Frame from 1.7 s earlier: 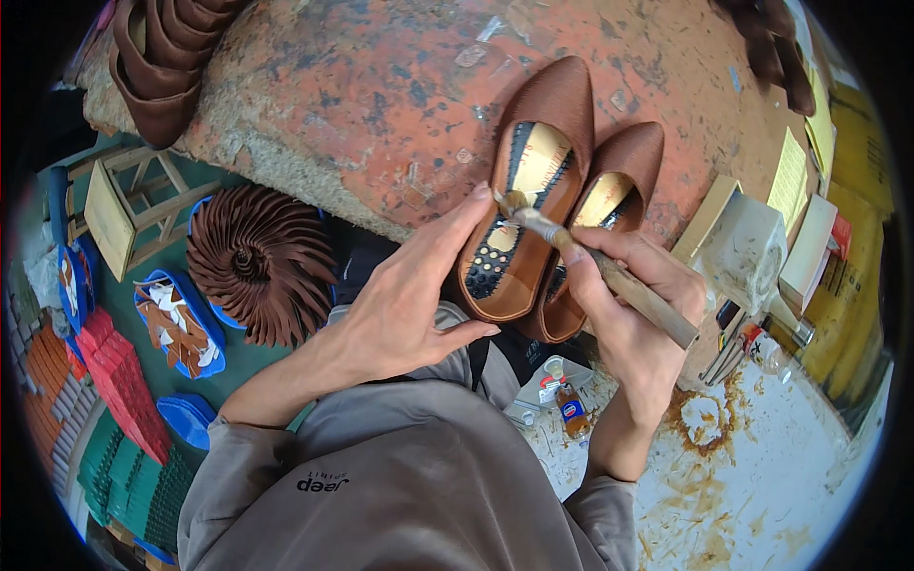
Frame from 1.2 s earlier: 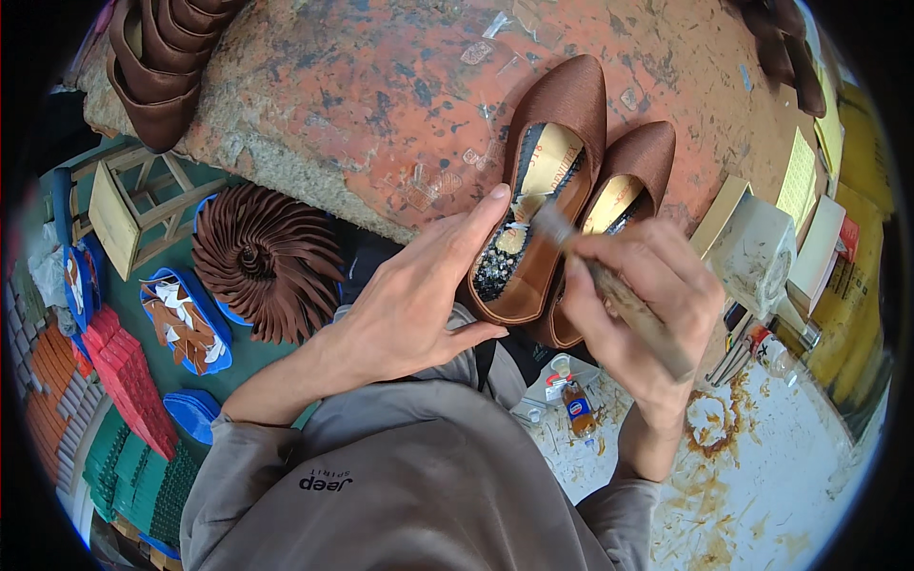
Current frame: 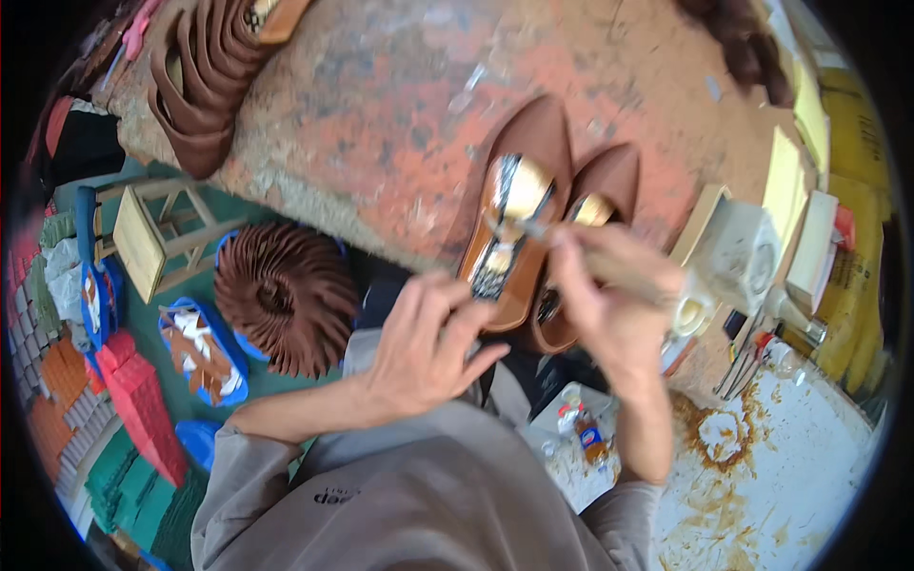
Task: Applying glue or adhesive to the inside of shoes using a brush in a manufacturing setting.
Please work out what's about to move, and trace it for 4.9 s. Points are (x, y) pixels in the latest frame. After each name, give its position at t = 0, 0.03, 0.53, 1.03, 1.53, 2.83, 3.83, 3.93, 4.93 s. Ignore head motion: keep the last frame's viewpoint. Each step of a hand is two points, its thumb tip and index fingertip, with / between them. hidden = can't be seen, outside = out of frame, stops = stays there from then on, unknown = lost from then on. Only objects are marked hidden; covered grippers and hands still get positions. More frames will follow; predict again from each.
wooden-handled glue brush: (583, 257) (583, 262) (757, 358) (740, 352) (728, 352) (712, 379) (636, 323) (632, 311) (591, 369)
brown pointed flat shoe: (517, 211) (516, 215) (603, 61) hidden hidden hidden hidden hidden hidden
brown pointed flat shoe: (588, 228) (588, 228) (663, 127) hidden hidden hidden hidden hidden hidden
brown pointed flat shoe: hidden hidden hidden hidden outside (607, 245) stops
left hand: (497, 354)/(487, 292) (504, 360)/(499, 309) (598, 224)/(596, 186) outside outside (540, 342)/(557, 270) (529, 355)/(533, 250) (527, 355)/(531, 250) (523, 356)/(535, 259)
right hand: (563, 226)/(572, 225) (560, 235)/(570, 233) (774, 358)/(761, 339) (758, 357)/(746, 342) (743, 354)/(734, 340) (704, 366)/(712, 365) (622, 318)/(635, 298) (618, 303)/(624, 287) (578, 349)/(588, 342)

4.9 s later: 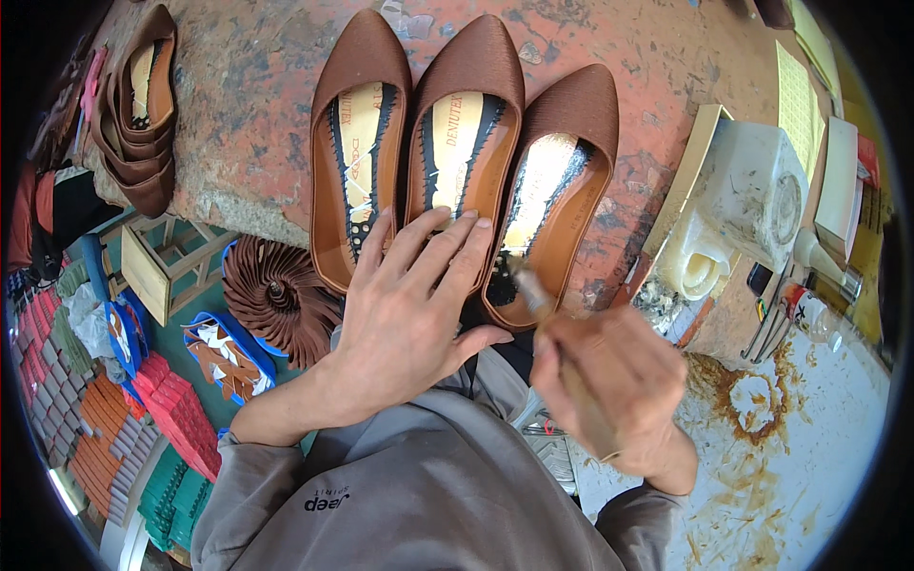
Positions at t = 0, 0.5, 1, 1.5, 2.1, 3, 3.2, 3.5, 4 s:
wooden-handled glue brush: (564, 361) (749, 363) (715, 375) (727, 375) (509, 329) (494, 268) (710, 395) (718, 340) (723, 370)
brown pointed flat shoe: (357, 147) (357, 147) (357, 147) (357, 147) (357, 147) (357, 147) (357, 147) (431, 154) (415, 176)
left hand: (494, 340)/(485, 224) (444, 308)/(445, 262) (437, 326)/(436, 262) (447, 332)/(434, 243) (445, 332)/(426, 246) (434, 331)/(433, 220) (388, 302)/(407, 228) (413, 287)/(447, 233) (401, 304)/(416, 221)
right hand: (547, 335)/(558, 327) (752, 340)/(750, 339) (721, 359)/(728, 357) (734, 384)/(742, 359) (505, 342)/(481, 318) (482, 252)/(486, 223) (703, 334)/(710, 320) (720, 316)/(724, 310) (715, 347)/(725, 345)

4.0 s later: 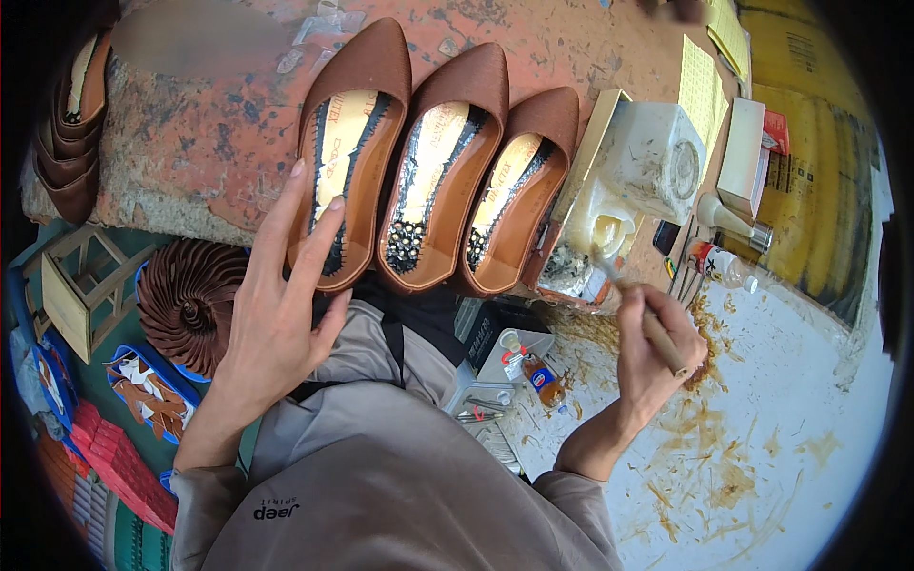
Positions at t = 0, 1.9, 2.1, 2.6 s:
wooden-handled glue brush: (643, 314) (384, 259) (569, 210) (681, 226)
brown pointed flat shoe: (517, 190) (517, 190) (517, 190) outside
brown pointed flat shoe: (441, 167) (441, 167) (450, 170) outside
brown pointed flat shoe: (347, 153) (325, 139) (342, 153) outside
left hand: (326, 291)/(341, 201) (359, 310)/(318, 231) (420, 323)/(427, 272) (329, 32)/(279, 11)
right hand: (631, 295)/(640, 292) (391, 227)/(388, 202) (560, 195)/(562, 179) (700, 227)/(688, 206)

